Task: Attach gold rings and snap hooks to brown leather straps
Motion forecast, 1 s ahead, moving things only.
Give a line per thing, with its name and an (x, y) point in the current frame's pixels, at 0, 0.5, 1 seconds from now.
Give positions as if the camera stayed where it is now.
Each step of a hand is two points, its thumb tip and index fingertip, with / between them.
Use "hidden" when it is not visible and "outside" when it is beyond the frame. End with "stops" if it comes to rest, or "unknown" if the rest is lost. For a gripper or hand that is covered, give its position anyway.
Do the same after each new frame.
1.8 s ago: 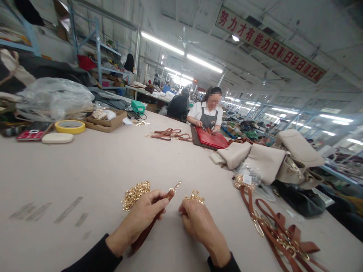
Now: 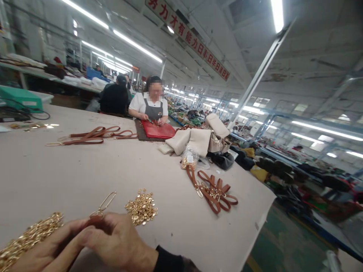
brown leather strap with gold hook: (95, 219) (96, 218) (87, 219)
right hand: (75, 242)/(78, 231) (79, 237)/(72, 235) (77, 234)/(70, 236)

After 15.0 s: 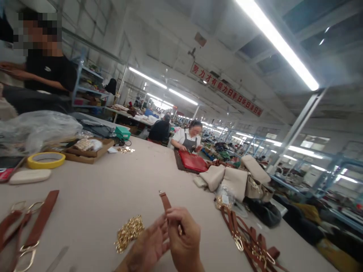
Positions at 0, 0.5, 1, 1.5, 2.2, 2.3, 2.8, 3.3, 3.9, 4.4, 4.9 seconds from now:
brown leather strap with gold hook: (168, 209) (139, 244) (138, 243) (140, 247) (142, 248) (143, 248) (147, 264) (147, 266) (153, 252) (151, 251) (153, 265)
small gold rivet: hidden (147, 248) (147, 248) (150, 246) (154, 243) (155, 243) (166, 241) hidden hidden hidden hidden
right hand: (172, 221)/(164, 225) outside/(168, 271) (157, 249)/(152, 249) (155, 251)/(153, 256) (156, 249)/(153, 256) (159, 243)/(158, 250) (172, 230)/(168, 238) (163, 242)/(160, 243) (163, 245)/(168, 244) (172, 235)/(173, 230) (197, 255)/(194, 251)

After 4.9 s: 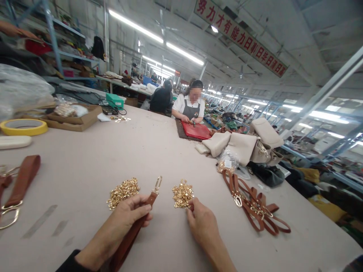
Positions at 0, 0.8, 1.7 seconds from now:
brown leather strap with gold hook: (138, 223) (137, 221) (147, 208)
left hand: (156, 205)/(153, 203) (153, 204)/(155, 206) (155, 207)/(159, 209)
right hand: (192, 211)/(189, 208) (188, 209)/(183, 206) (162, 207)/(158, 214)

